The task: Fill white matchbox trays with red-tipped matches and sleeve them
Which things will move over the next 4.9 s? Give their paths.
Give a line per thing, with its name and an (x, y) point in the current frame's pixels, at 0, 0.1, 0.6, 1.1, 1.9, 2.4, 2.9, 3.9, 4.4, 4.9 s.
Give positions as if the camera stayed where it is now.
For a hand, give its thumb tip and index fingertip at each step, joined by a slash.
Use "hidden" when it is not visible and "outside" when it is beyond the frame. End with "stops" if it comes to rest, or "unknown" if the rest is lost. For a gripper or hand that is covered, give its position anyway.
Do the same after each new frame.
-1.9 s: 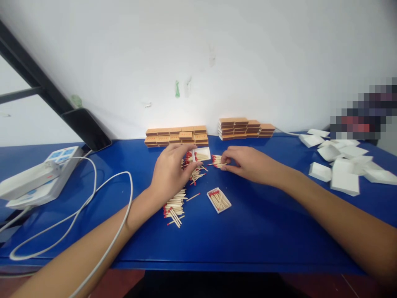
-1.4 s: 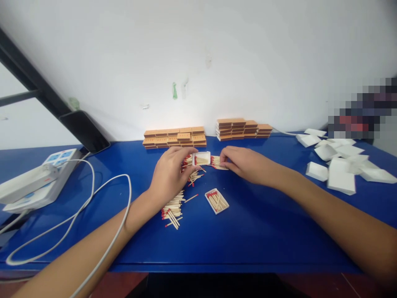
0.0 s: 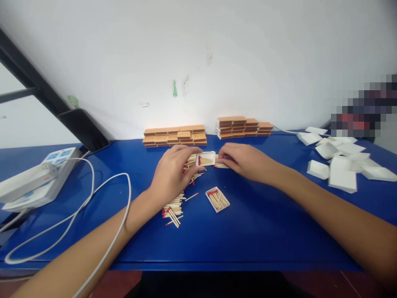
white matchbox tray: (207, 158) (206, 159) (207, 159) (208, 160) (207, 164) (204, 157) (209, 162) (208, 164) (209, 164) (211, 166)
left hand: (203, 167)/(203, 153) (203, 167)/(203, 153) (205, 168)/(204, 153) (205, 169)/(205, 153) (207, 173)/(205, 157) (206, 166)/(199, 152) (208, 170)/(204, 156) (208, 171)/(203, 158) (210, 172)/(204, 158) (211, 174)/(206, 159)

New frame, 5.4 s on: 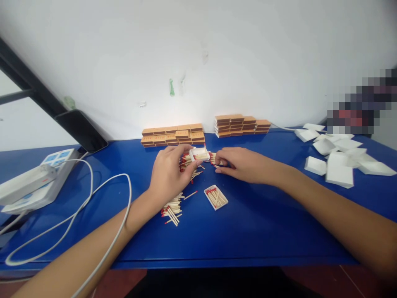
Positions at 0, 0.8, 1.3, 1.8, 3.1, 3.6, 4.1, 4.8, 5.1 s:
white matchbox tray: (200, 155) (201, 158) (207, 161) (206, 162) (203, 161) (202, 159) (205, 159) (196, 151) (199, 154)
left hand: (200, 160)/(193, 151) (202, 164)/(195, 153) (208, 170)/(201, 156) (207, 169)/(200, 156) (205, 166)/(198, 155) (203, 164)/(196, 153) (206, 167)/(199, 154) (199, 157)/(190, 148) (200, 160)/(192, 151)
right hand: (215, 168)/(220, 168) (218, 153)/(222, 156) (213, 155)/(215, 157) (215, 153)/(211, 154) (219, 151)/(219, 153) (220, 148)/(215, 153) (214, 154)/(214, 158) (217, 155)/(220, 158) (222, 168)/(225, 169)

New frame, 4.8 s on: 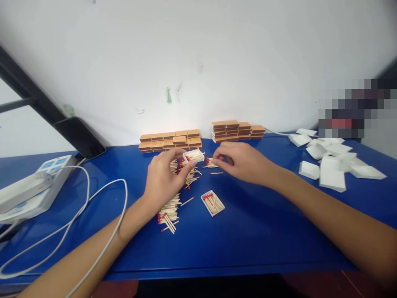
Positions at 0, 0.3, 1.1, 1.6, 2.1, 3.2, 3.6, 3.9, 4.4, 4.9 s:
white matchbox tray: (194, 156) (196, 159) (205, 171) (205, 171) (204, 168) (203, 165) (202, 164) (202, 164) (203, 168) (209, 173)
red-tipped match: hidden hidden (218, 168) (213, 161) (223, 158) (234, 173) (234, 173) (234, 173) (216, 160) hidden
left hand: (196, 163)/(188, 154) (197, 166)/(189, 157) (204, 178)/(200, 166) (205, 178)/(199, 165) (204, 176)/(198, 163) (202, 172)/(196, 162) (201, 171)/(195, 161) (201, 171)/(195, 160) (203, 175)/(197, 163) (210, 181)/(204, 168)
right hand: (214, 160)/(217, 164) (219, 173)/(222, 174) (217, 169)/(219, 170) (208, 158)/(212, 161) (221, 153)/(226, 158) (207, 222)/(216, 218) unknown

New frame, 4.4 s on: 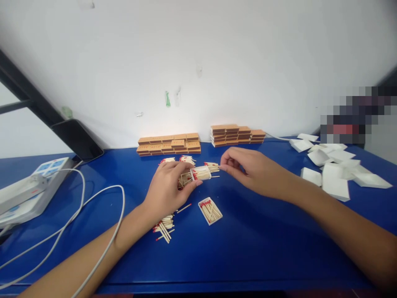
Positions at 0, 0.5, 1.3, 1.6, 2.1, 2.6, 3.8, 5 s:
white matchbox tray: (201, 173) (207, 179) (207, 179) (208, 179) (200, 171) (200, 169) (204, 175) (203, 189)
white matchbox tray: (210, 211) (210, 211) (210, 211) (210, 211) (210, 211) (210, 211) (210, 211) (214, 187)
left hand: (201, 181)/(195, 168) (208, 188)/(202, 174) (207, 188)/(202, 175) (207, 187)/(202, 174) (200, 177)/(193, 167) (199, 176)/(193, 166) (204, 184)/(197, 170) (208, 197)/(207, 174)
right hand: (224, 168)/(226, 172) (218, 178)/(217, 181) (213, 177)/(217, 180) (211, 175)/(216, 178) (217, 169)/(220, 167) (218, 169)/(221, 172) (215, 175)/(211, 174) (224, 194)/(210, 184)

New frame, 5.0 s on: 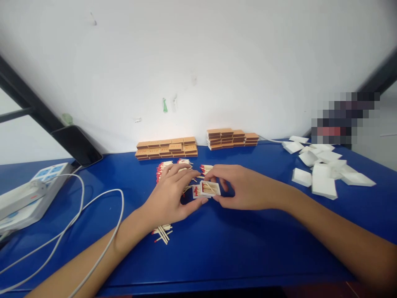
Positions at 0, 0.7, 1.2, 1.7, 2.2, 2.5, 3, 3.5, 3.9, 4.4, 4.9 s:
white matchbox tray: (200, 191) (201, 192) (201, 192) (201, 192) (201, 192) (201, 192) (201, 192) (201, 192) (201, 191) (201, 185) (199, 179)
white matchbox tray: (210, 189) (202, 180) (203, 184) (220, 176) (211, 176) (212, 176) (209, 174) (234, 151) (245, 155) (259, 161) (259, 161)
left hand: (205, 199)/(203, 176) (203, 188)/(198, 177) (202, 187)/(199, 175) (188, 171)/(186, 166) (190, 174)/(187, 166) (189, 174)/(188, 166) (192, 179)/(191, 170) (191, 179)/(191, 171) (197, 189)/(196, 177) (198, 193)/(197, 181) (197, 187)/(197, 175)
right hand: (220, 196)/(206, 186) (210, 185)/(201, 186) (210, 186)/(202, 185) (222, 179)/(220, 180) (213, 175)/(210, 171) (213, 173)/(209, 167) (213, 178)/(207, 169) (233, 154)/(235, 147) (228, 164)/(229, 164) (218, 168)/(218, 169) (211, 167)/(212, 169)

